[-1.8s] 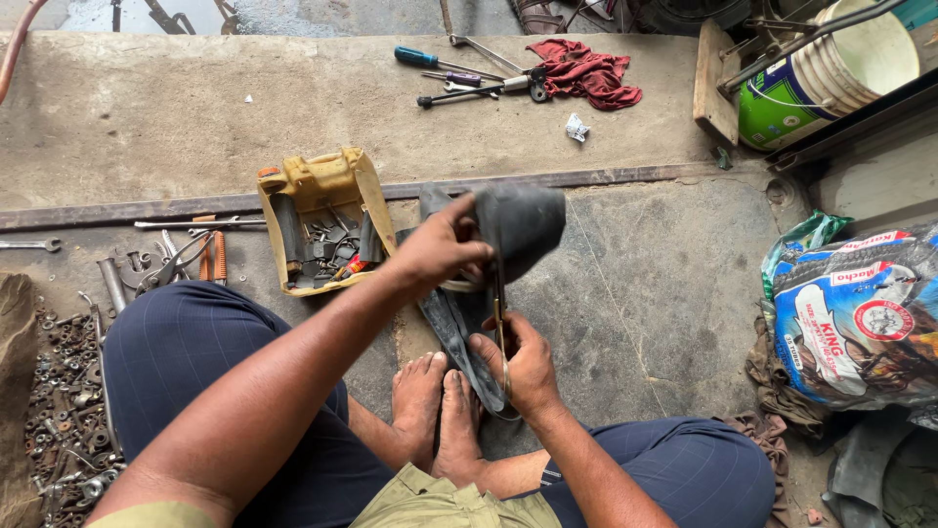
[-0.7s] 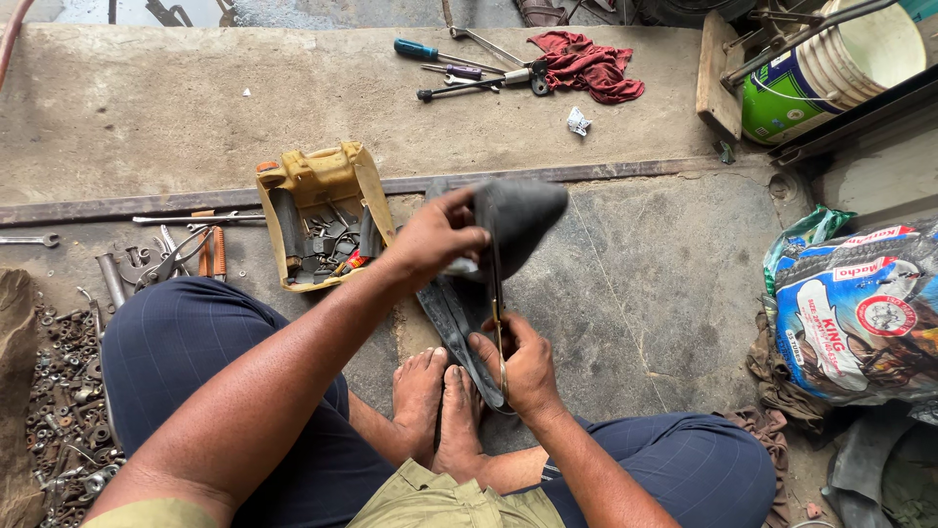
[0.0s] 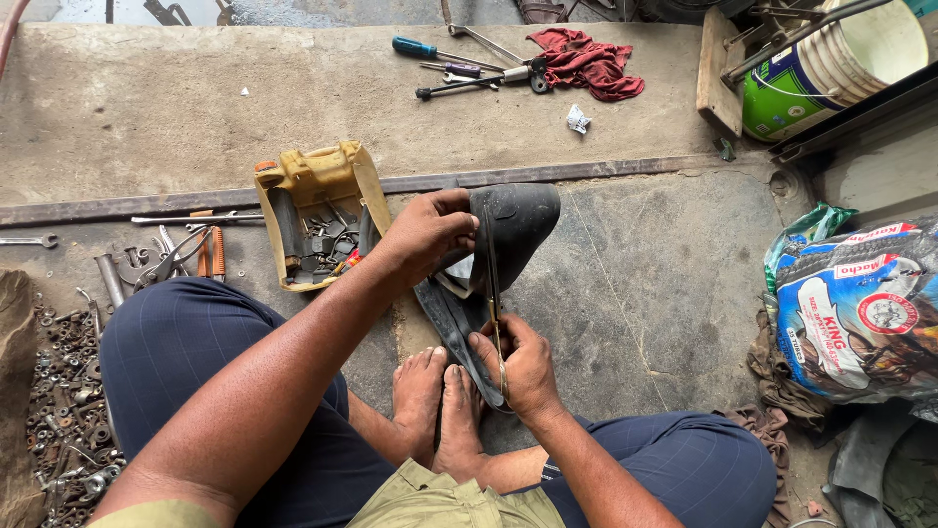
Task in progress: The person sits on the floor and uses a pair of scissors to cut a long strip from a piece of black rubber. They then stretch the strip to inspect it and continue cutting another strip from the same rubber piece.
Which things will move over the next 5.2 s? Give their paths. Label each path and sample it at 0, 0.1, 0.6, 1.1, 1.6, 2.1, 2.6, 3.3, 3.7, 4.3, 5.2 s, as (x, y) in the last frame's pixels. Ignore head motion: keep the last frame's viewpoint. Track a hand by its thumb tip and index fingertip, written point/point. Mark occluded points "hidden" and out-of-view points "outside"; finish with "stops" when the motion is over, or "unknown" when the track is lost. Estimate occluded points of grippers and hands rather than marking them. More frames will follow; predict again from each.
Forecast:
large brass-handled scissors: (492, 305) (492, 307) (520, 334) (611, 282) (546, 281) (535, 288) (528, 293) (531, 357) (512, 348) stops
black rubber inner tube piece: (484, 260) (483, 260) (466, 256) (476, 322) (486, 320) (477, 315) (471, 305) (461, 293) stops
left hand: (477, 223)/(490, 213) (478, 224)/(491, 215) (452, 208)/(475, 176) (487, 335)/(516, 318) (486, 252)/(473, 233) (454, 279)/(483, 297) (473, 309)/(483, 300) (466, 284)/(463, 267) (471, 285)/(465, 266) (470, 285)/(460, 258) (475, 294)/(467, 272)
right hand: (471, 338)/(486, 336) (468, 339)/(485, 331) (521, 382)/(521, 369) (568, 310)/(587, 277) (512, 318)/(521, 293) (500, 329)/(508, 301) (501, 331)/(510, 303) (507, 391)/(538, 350) (489, 389)/(516, 353) stops

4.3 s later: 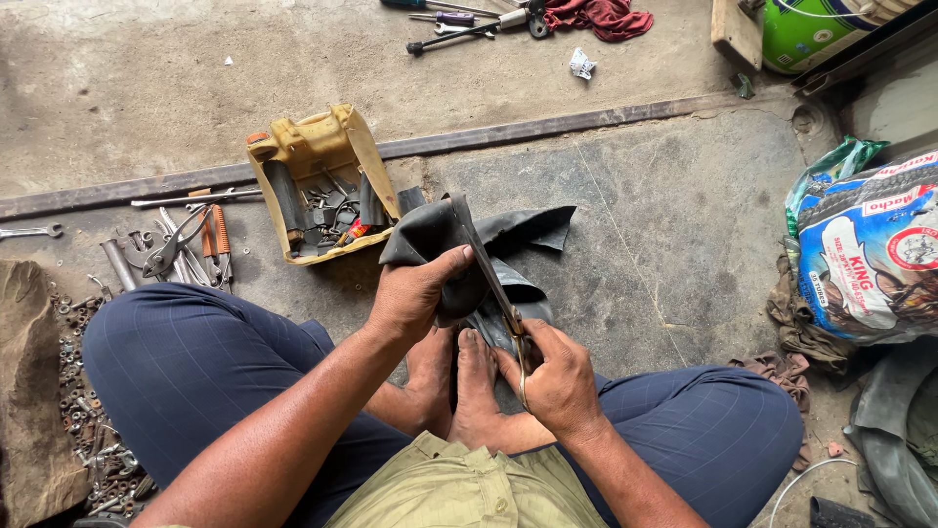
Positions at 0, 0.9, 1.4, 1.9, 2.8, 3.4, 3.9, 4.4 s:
large brass-handled scissors: (514, 320) (513, 320) (509, 316) (512, 313) (546, 297) (521, 307) (521, 309) (551, 299)
black rubber inner tube piece: (457, 264) (463, 267) (464, 271) (467, 268) (481, 271) stops
left hand: (467, 253)/(455, 225) (472, 261)/(464, 239) (464, 249)/(463, 241) (477, 263)/(475, 253) (479, 263)/(473, 242) (484, 268)/(482, 254) (487, 269)/(484, 256) (484, 265)/(476, 241)
right hand: (494, 354)/(512, 326) (492, 350)/(513, 323) (493, 349)/(512, 327) (482, 348)/(512, 324) (511, 329)/(533, 316) (497, 342)/(524, 312) (503, 339)/(521, 316) (514, 326)/(531, 309)

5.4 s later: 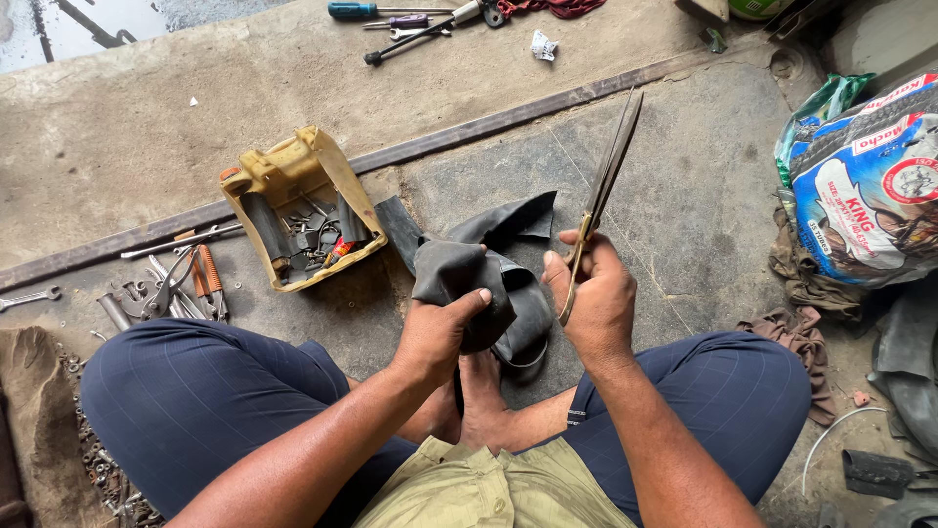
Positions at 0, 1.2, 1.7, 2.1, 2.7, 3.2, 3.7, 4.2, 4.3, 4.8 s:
large brass-handled scissors: (586, 224) (569, 273) (597, 280) (575, 323) (552, 320) (589, 298) (604, 268) (579, 241) (589, 233) (511, 340)
black rubber inner tube piece: (472, 279) (504, 306) (506, 307) (495, 297) (497, 303) (499, 301) (515, 282) (515, 285) (511, 271) (453, 237)
left hand: (487, 296)/(479, 259) (526, 323)/(523, 321) (524, 327)/(531, 310) (501, 304)/(502, 287) (499, 295)/(500, 276) (496, 287)/(492, 268) (501, 329)/(488, 318) (509, 285)/(520, 285) (504, 277)/(514, 262) (425, 214)/(428, 184)
right hand: (549, 261)/(563, 243) (548, 319)/(545, 279) (567, 309)/(580, 266) (578, 365)/(590, 317) (550, 356)/(563, 318) (559, 330)/(585, 311) (563, 299)/(572, 271) (551, 296)/(551, 257) (558, 281)/(575, 240) (499, 386)/(499, 361)

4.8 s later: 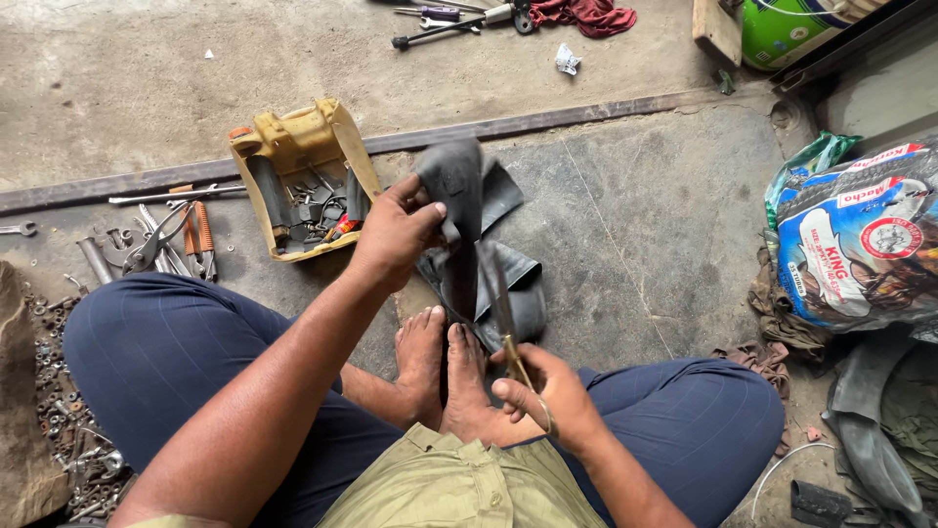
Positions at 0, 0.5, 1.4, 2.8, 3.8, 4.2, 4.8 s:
large brass-handled scissors: (509, 343) (488, 340) (500, 317) (503, 317) (483, 307) (486, 305) (533, 282)
black rubber inner tube piece: (466, 235) (468, 242) (493, 248) (497, 238) (475, 236) (478, 236) (538, 202)
left hand: (443, 208)/(448, 178) (453, 226)/(453, 203) (482, 268)/(483, 220) (481, 251)/(490, 196) (458, 227)/(464, 197) (463, 221)/(467, 190) (522, 183)/(531, 119)
right hand: (493, 386)/(492, 362) (474, 382)/(476, 359) (475, 359)/(485, 335) (473, 360)/(487, 327) (457, 345)/(472, 324) (462, 343)/(478, 324) (497, 326)/(513, 295)

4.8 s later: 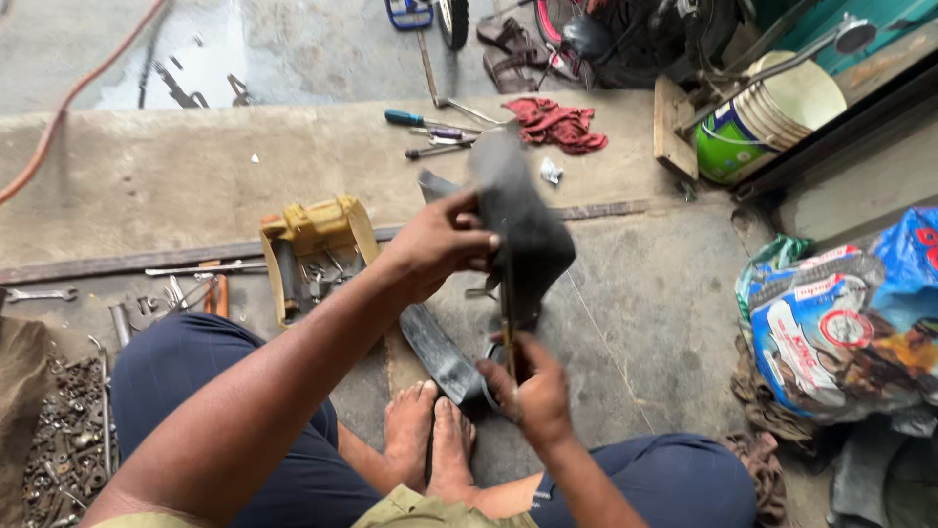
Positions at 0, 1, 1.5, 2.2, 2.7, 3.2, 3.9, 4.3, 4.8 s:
large brass-handled scissors: (509, 326) (468, 339) stops
black rubber inner tube piece: (510, 257) (470, 290) stops
left hand: (496, 241)/(505, 196) (455, 286)/(457, 245) (446, 265)/(456, 250) (454, 284)/(459, 244) (448, 272)/(454, 246) (457, 290)/(460, 242) (449, 266)/(455, 241) (457, 286)/(460, 247) (447, 267)/(456, 243)
right hand: (477, 361)/(492, 338) (442, 368)/(460, 356) (441, 373)/(457, 362) (443, 370)/(459, 359) (445, 371)/(461, 364) (443, 367)/(462, 350) (445, 374)/(462, 366) (445, 368)/(459, 360) (442, 376)/(458, 365)

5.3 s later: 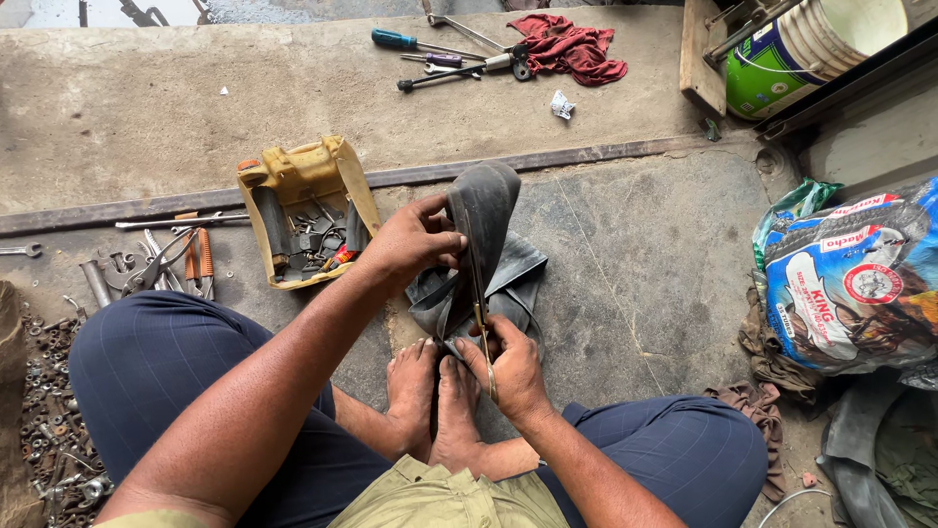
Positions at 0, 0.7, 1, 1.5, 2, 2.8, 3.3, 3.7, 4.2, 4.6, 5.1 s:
large brass-handled scissors: (479, 312) (484, 311) (483, 313) (492, 312) (489, 318) (513, 288) (511, 295) (479, 308) stops
black rubber inner tube piece: (481, 249) (483, 246) (480, 246) (493, 252) (492, 255) (497, 247) (518, 252) (483, 260) stops
left hand: (461, 242)/(468, 202) (466, 243)/(474, 199) (468, 223)/(477, 197) (480, 247)/(485, 187) (476, 231)/(483, 191) (506, 190)/(512, 156) (508, 228)/(518, 193) (456, 221)/(469, 220) (443, 201)/(447, 210) (440, 198)/(448, 211) (460, 218)/(453, 209)
right hand: (457, 344)/(475, 333) (458, 343)/(474, 333) (460, 345)/(479, 333) (466, 342)/(482, 327) (466, 346)/(479, 333) (484, 317)/(506, 301) (480, 330)/(496, 310) (458, 342)/(474, 321) (454, 335)/(472, 319) stops

